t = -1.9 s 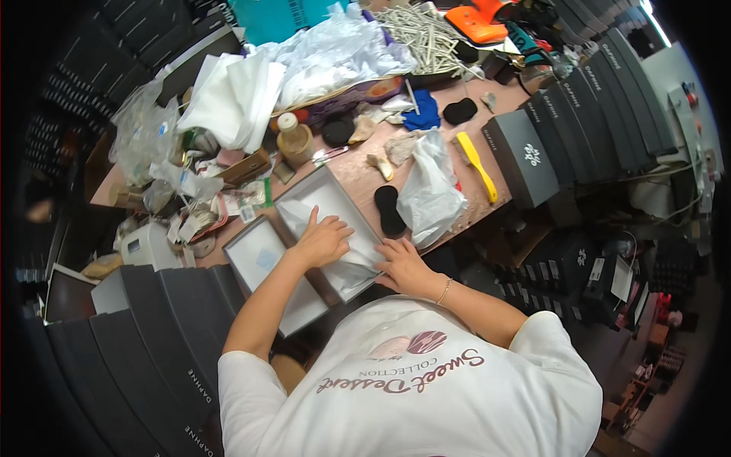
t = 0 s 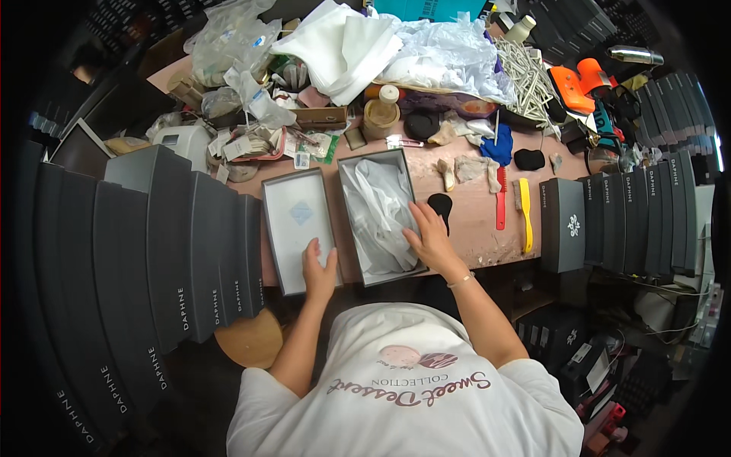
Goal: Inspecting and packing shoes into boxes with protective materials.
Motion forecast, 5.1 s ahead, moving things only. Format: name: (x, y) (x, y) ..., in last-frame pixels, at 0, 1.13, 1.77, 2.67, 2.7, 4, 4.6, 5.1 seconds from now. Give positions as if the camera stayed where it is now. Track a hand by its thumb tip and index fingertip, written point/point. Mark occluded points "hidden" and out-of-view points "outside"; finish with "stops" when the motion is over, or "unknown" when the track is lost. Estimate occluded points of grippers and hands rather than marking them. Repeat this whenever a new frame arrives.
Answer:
gray shoebox base: (383, 217) (380, 241) (567, 228) stops
gray DAPHNE shoebox lid: (302, 231) (387, 216) (588, 229) stops
gray DAPHNE shoebox lid: hidden hidden hidden hidden hidden (340, 224) (354, 220) (298, 227)
left hand: (341, 252)/(326, 239) (371, 266)/(367, 248) (450, 280)/(456, 259) (378, 281)/(380, 257) (378, 281)/(380, 256) (277, 269)/(282, 266) (317, 253)/(293, 223) (394, 269)/(395, 251)
right hand: (405, 238)/(406, 211) (412, 249)/(424, 219) (594, 241)/(602, 238) unknown

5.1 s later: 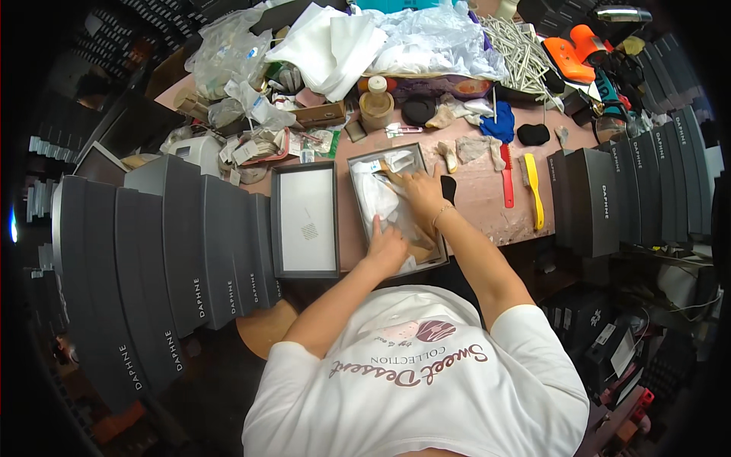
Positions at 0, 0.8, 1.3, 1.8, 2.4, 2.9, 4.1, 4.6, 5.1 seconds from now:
beige high-heeled shoe: (409, 209) (388, 234) (391, 238) (383, 229) (342, 214) (307, 203) stops
beige high-heeled shoe: hidden hidden hidden hidden hidden hidden (516, 173) (497, 184) (497, 184)
white foam sheet: (383, 206) (383, 206) (383, 206) (383, 206) (389, 220) (394, 222) (397, 223) (353, 241) (404, 255)
white tissue paper: hidden (383, 170) (383, 170) (383, 170) (383, 170) (383, 170) (383, 170) (419, 134) (388, 200)
left hand: (404, 254)/(403, 237) (368, 207)/(401, 215) (379, 236)/(384, 225) (373, 227)/(370, 206) (324, 216)/(319, 204) (386, 229)/(388, 211) (377, 229)/(382, 204) (300, 265)/(318, 254) (418, 293)/(435, 287)
right hand: (411, 187)/(407, 179) (404, 195)/(405, 184) (394, 226)/(400, 217) (392, 218)/(404, 174) (397, 224)/(407, 222) (403, 246)/(410, 242) (514, 193)/(519, 186) (414, 149)/(414, 139) (392, 210)/(384, 201)

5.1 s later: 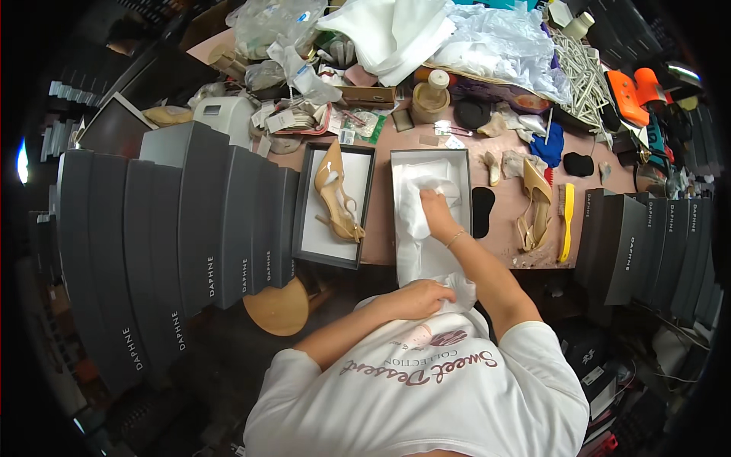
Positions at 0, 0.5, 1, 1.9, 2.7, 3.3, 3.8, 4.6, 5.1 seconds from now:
gray shoebox base: (432, 214) (432, 214) (426, 215) (431, 227) (431, 227) (431, 227) (431, 227) (435, 210) (416, 225)
white foam sheet: (427, 260) (376, 208) (350, 218) (435, 183) (425, 195) (423, 215) (424, 212) (435, 201) (410, 223)
white tissue paper: (425, 206) (563, 162) (570, 151) stops
left hand: (434, 303)/(451, 300) (317, 221)/(313, 207) (270, 231)/(272, 219) (325, 216)/(318, 197) (330, 221)/(324, 194) (337, 230)/(340, 195) (353, 226)/(339, 191) (395, 198)/(391, 179) (386, 221)/(372, 201)
right hand: (422, 209)/(415, 198) (548, 171)/(558, 155) (431, 225)/(426, 203) (539, 203)/(541, 187) (441, 234)/(433, 201) (399, 224)/(405, 197) (380, 235)/(379, 213) (480, 214)/(494, 187) (442, 222)/(453, 204)

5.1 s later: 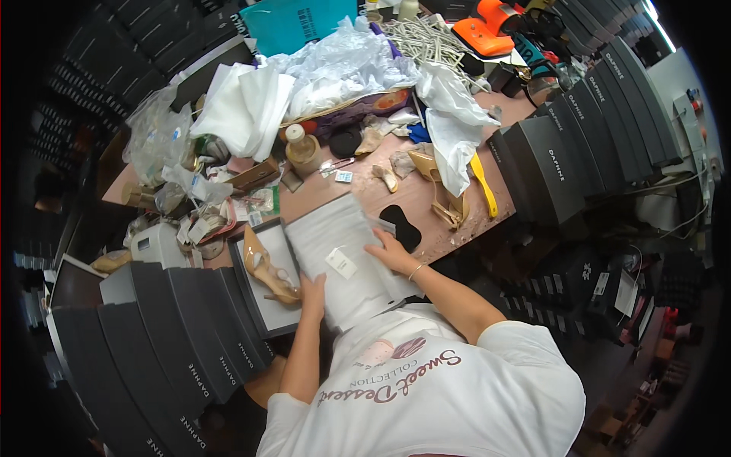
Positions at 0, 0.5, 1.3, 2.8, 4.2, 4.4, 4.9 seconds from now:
beige high-heeled shoe: (440, 190) (438, 189) (340, 268) (347, 278) (344, 281) (345, 277) (339, 259)
white foam sheet: (343, 263) (356, 261) (363, 236) stops
white toe insert: hidden hidden hidden hidden hidden (357, 83) (379, 173)
crumpled white wrapping sheet: hidden hidden (321, 101) (305, 110) (322, 111) (314, 96) (314, 96)
left hand: (320, 272)/(303, 261) (352, 274)/(340, 248) (337, 260)/(347, 263) (351, 272)/(353, 272) (347, 269)/(350, 270) (346, 268)/(350, 272) (321, 245)/(348, 247)
right hand: (365, 247)/(370, 227) (452, 202)/(456, 195) (367, 99)/(359, 101) (329, 104)/(323, 100) (358, 97)/(355, 87) (357, 89)/(354, 82) (369, 186)/(370, 175)

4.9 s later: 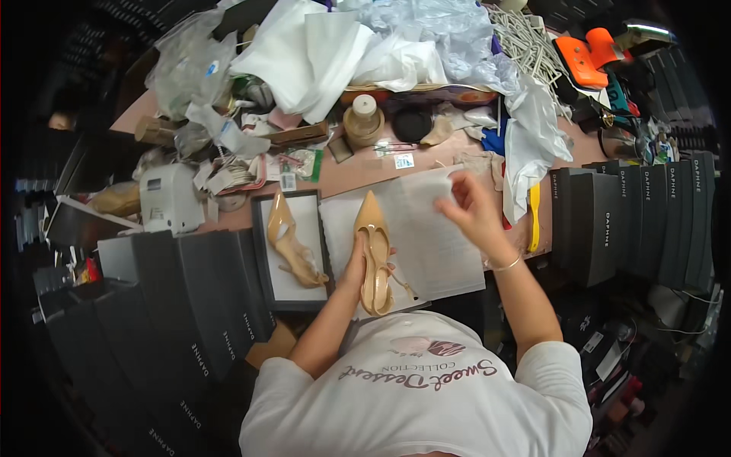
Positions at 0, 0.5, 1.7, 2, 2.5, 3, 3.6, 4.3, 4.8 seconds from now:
beige high-heeled shoe: (291, 243) (291, 243) (291, 243) (296, 239) (321, 274) (347, 300) (354, 303) (355, 294) (314, 286)
beige high-heeled shoe: (373, 252) (370, 279) (392, 273) (379, 253) stops
white toe insert: (455, 189) (398, 270) (369, 259) (374, 250) (382, 238) stops
small beige strip: hidden hidden hidden hidden hidden hidden hidden (390, 308) (465, 112)
left hand: (359, 233)/(384, 239) (363, 265)/(391, 272) (383, 267)/(398, 257) (300, 256)/(276, 249) (316, 287)/(320, 270) (345, 318)/(346, 293) (355, 323)/(348, 296) (346, 301)/(340, 271) (315, 266)/(315, 262)
right hand: (439, 199)/(443, 186) (406, 278)/(406, 268) (373, 264)/(364, 240) (380, 236)/(367, 222) (326, 275)/(321, 267) (352, 293)/(349, 284) (355, 299)/(351, 291) (417, 314)/(413, 309) (478, 125)/(483, 120)

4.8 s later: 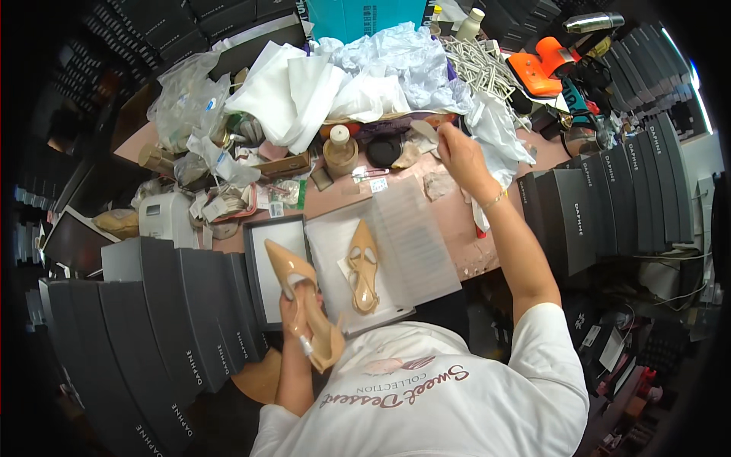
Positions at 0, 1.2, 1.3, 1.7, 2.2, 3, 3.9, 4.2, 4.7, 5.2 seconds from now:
beige high-heeled shoe: (304, 303) (287, 286) stops
beige high-heeled shoe: (363, 267) (363, 267) (361, 267) (354, 271) (350, 271) stops
white toe insert: (362, 254) (362, 254) (361, 253) (350, 255) (349, 257) (345, 255) stops
small white strap wrap: hidden (404, 225) (384, 259) (358, 267) (353, 267) (350, 264) (349, 263) hidden hidden hidden
left hand: (303, 282)/(304, 279) (343, 296)/(335, 281) (362, 293)/(352, 275) (356, 289)/(345, 272) (368, 298)/(342, 276) (364, 296)/(342, 273) (365, 291)/(342, 270) (363, 291)/(337, 273) (288, 296)/(285, 288) (277, 296)/(279, 289)
right hand: (438, 141)/(441, 135) (401, 232)/(400, 212) (389, 263)/(385, 248) (362, 273)/(360, 264) (360, 272)/(358, 266) (354, 263)/(353, 257) (347, 249)/(345, 231) (346, 245)/(344, 228) (347, 248)/(343, 229) (371, 173)/(368, 173)

